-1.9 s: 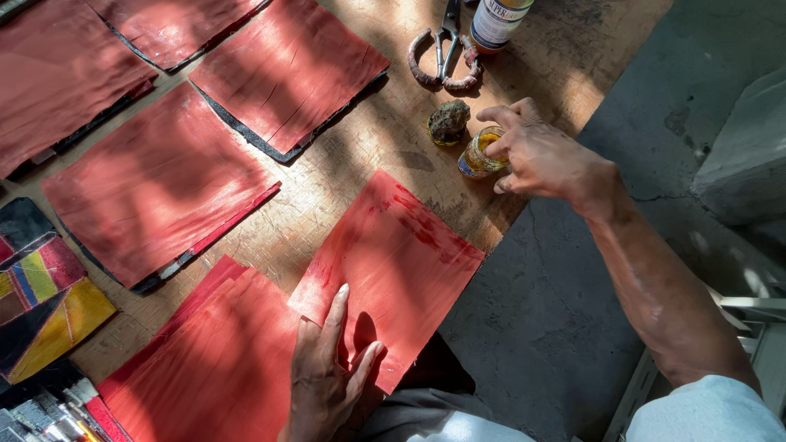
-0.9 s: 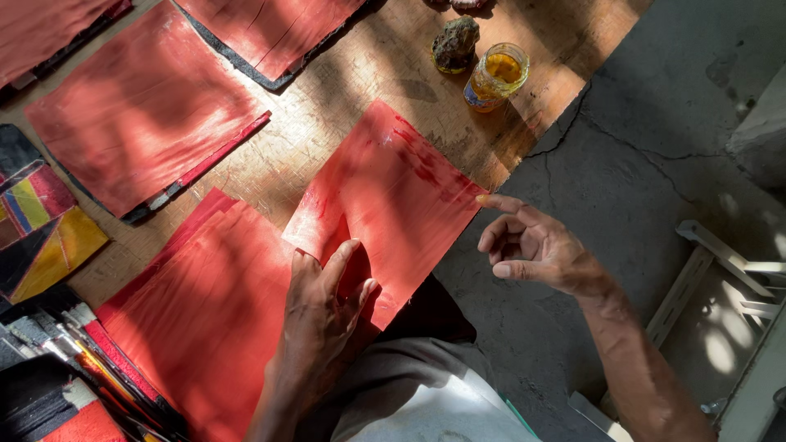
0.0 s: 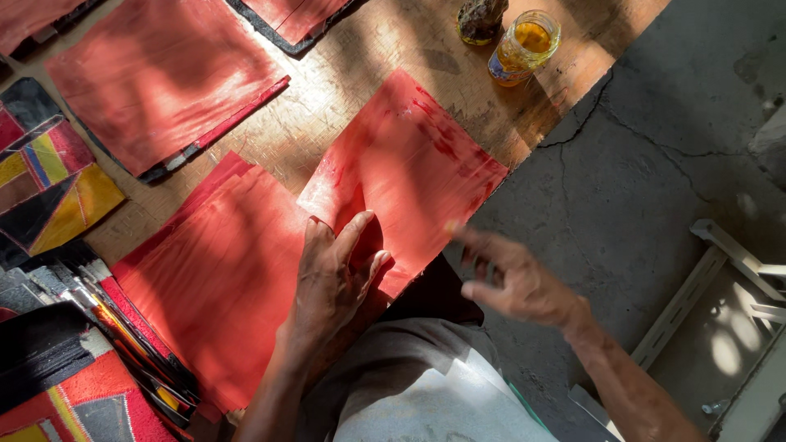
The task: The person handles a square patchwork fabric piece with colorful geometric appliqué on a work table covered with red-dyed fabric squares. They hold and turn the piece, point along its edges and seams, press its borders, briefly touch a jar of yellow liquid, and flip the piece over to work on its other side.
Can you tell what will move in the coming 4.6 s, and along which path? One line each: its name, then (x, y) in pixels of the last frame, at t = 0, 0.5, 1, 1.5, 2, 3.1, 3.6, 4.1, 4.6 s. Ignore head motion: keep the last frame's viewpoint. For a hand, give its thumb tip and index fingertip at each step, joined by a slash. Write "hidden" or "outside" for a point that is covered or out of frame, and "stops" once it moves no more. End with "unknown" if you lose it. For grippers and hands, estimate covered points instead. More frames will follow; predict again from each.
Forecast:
left hand: (383, 257)/(364, 213) (386, 257)/(370, 213) (391, 256)/(370, 214) (345, 178)/(319, 133) (350, 136)/(344, 116) (345, 153)/(341, 126) (344, 151)/(341, 128) (342, 153)/(340, 129) (344, 146)/(340, 120)
right hand: (472, 295)/(452, 238) (453, 322)/(416, 274) (425, 346)/(391, 317) (496, 248)/(486, 186) (509, 233)/(485, 184) (543, 201)/(479, 171) (555, 128)/(551, 67) (534, 123)/(517, 79) (619, 113)/(690, 33)

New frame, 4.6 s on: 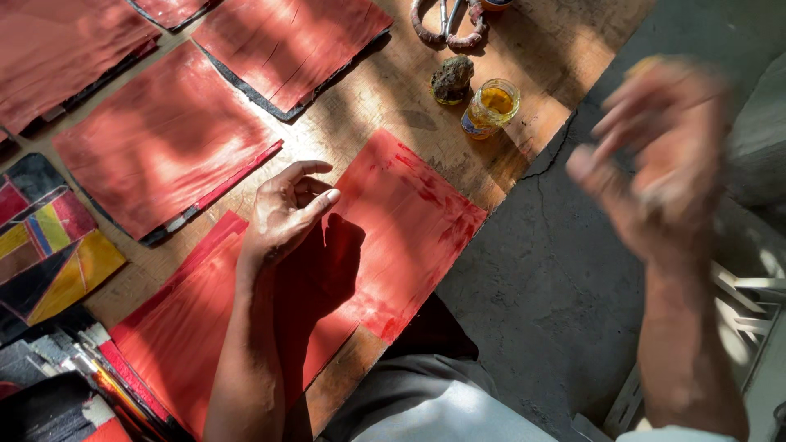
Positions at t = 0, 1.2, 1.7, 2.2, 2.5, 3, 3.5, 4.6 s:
left hand: (334, 194)/(329, 170) (347, 187)/(343, 163) (345, 189)/(340, 165) (341, 189)/(337, 163) (341, 190)/(336, 166) (338, 188)/(333, 162) (307, 219)/(279, 195) (330, 264)/(326, 241)
right hand: (578, 162)/(627, 96) (464, 325)/(428, 284) (478, 301)/(449, 255) (503, 202)/(508, 159) (498, 134)/(502, 107) (496, 242)/(482, 178) (438, 339)/(405, 284) (448, 327)/(427, 272)

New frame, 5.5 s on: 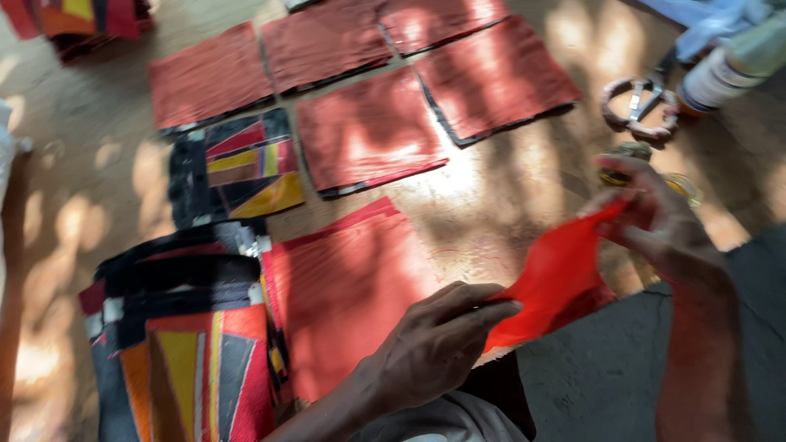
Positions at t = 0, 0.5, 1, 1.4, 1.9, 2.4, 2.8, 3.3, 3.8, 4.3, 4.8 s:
thin red fabric square: (555, 276) (424, 167) (180, 67) (213, 148) (244, 176) (246, 174) (240, 173) (229, 166) stops
left hand: (484, 335)/(514, 308) (317, 172)/(315, 139) (115, 125)/(92, 99) (171, 148)/(178, 128) (221, 163)/(219, 140) (235, 177)/(228, 148) (231, 170)/(208, 149) (180, 155)/(167, 146) (243, 177)/(237, 147) (226, 169)/(230, 148) (196, 326)/(153, 279)
right hand: (600, 230)/(598, 163) (584, 76)/(591, 32) (353, 53)/outside (297, 103)/(288, 64) (315, 133)/(315, 99) (348, 129)/(312, 108) (345, 136)/(313, 108) (332, 137)/(299, 101) (294, 98)/(237, 54) (305, 94)/(265, 60) (335, 202)/(307, 159)

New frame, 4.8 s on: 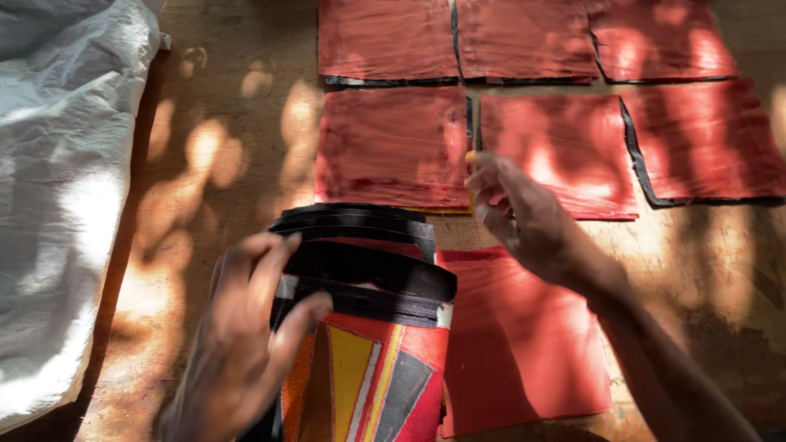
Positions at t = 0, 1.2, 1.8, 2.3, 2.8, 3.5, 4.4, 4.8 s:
patchwork piece with yellow and orange triangles: (359, 354) hidden (556, 315) (571, 312) (571, 312) (579, 311) outside (610, 312)
right hand: (481, 216)/(472, 162) (770, 382)/outside outside outside (622, 317)/(649, 257) (625, 331)/(654, 256) outside (758, 365)/outside

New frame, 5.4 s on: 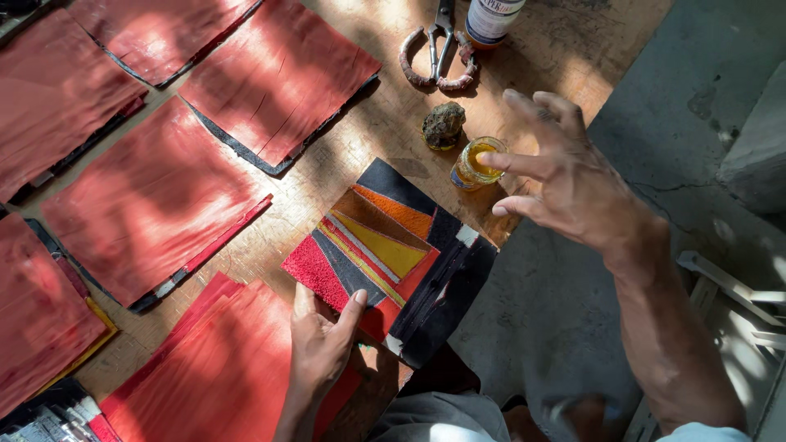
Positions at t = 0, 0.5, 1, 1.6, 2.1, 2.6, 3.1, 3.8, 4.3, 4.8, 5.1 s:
left hand: (361, 292)/(339, 260) (360, 291)/(343, 265) (362, 289)/(315, 234) (357, 284)/(312, 227) (356, 284)/(311, 229) (359, 281)/(314, 225) (366, 281)/(319, 225) (363, 286)/(313, 231) (359, 295)/(308, 240) stops
right hand: (496, 220)/(484, 165) (507, 198)/(482, 157) (549, 190)/(576, 140) (512, 302)/(495, 239) (509, 322)/(487, 264) (477, 362)/(460, 300) (480, 374)/(439, 348) (463, 380)/(427, 355) (521, 281)/(480, 250) (508, 309)/(474, 273) (517, 237)/(507, 180)

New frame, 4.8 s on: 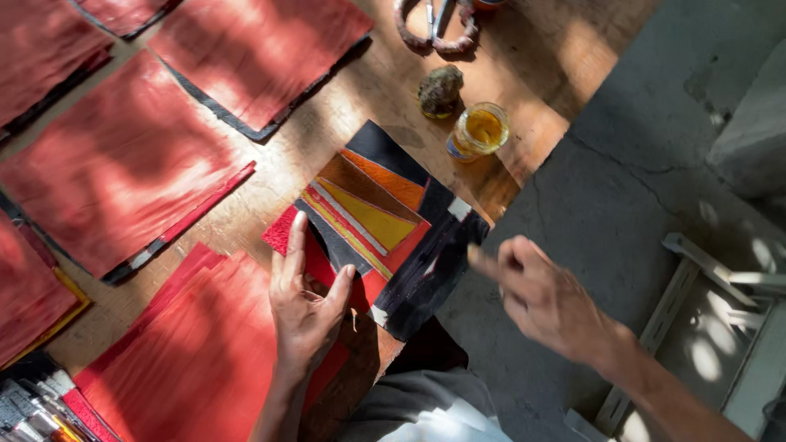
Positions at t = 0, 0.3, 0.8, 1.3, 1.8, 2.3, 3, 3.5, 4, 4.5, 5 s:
patchwork piece with yellow and orange triangles: (377, 228) (377, 228) (377, 228) (377, 228) (377, 228) (377, 228) (377, 228) (377, 228) (389, 226) (379, 226) (346, 247)
left hand: (348, 273)/(295, 216) (343, 269)/(299, 217) (343, 268)/(300, 216) (339, 262)/(297, 210) (339, 259)/(297, 208) (342, 255)/(298, 202) (349, 251)/(305, 197) (327, 221)/(282, 181) (354, 211)/(322, 150) (360, 176)/(328, 151) (293, 268)/(209, 206)
right hand: (500, 286)/(467, 249) (513, 213)/(505, 152) (504, 176)/(485, 151) (604, 166)/(643, 118) (492, 310)/(463, 267) (464, 339)/(436, 275) (439, 355)/(411, 298) (470, 318)/(446, 271) (496, 268)/(479, 235) (499, 267)/(472, 229) (504, 186)/(492, 134)

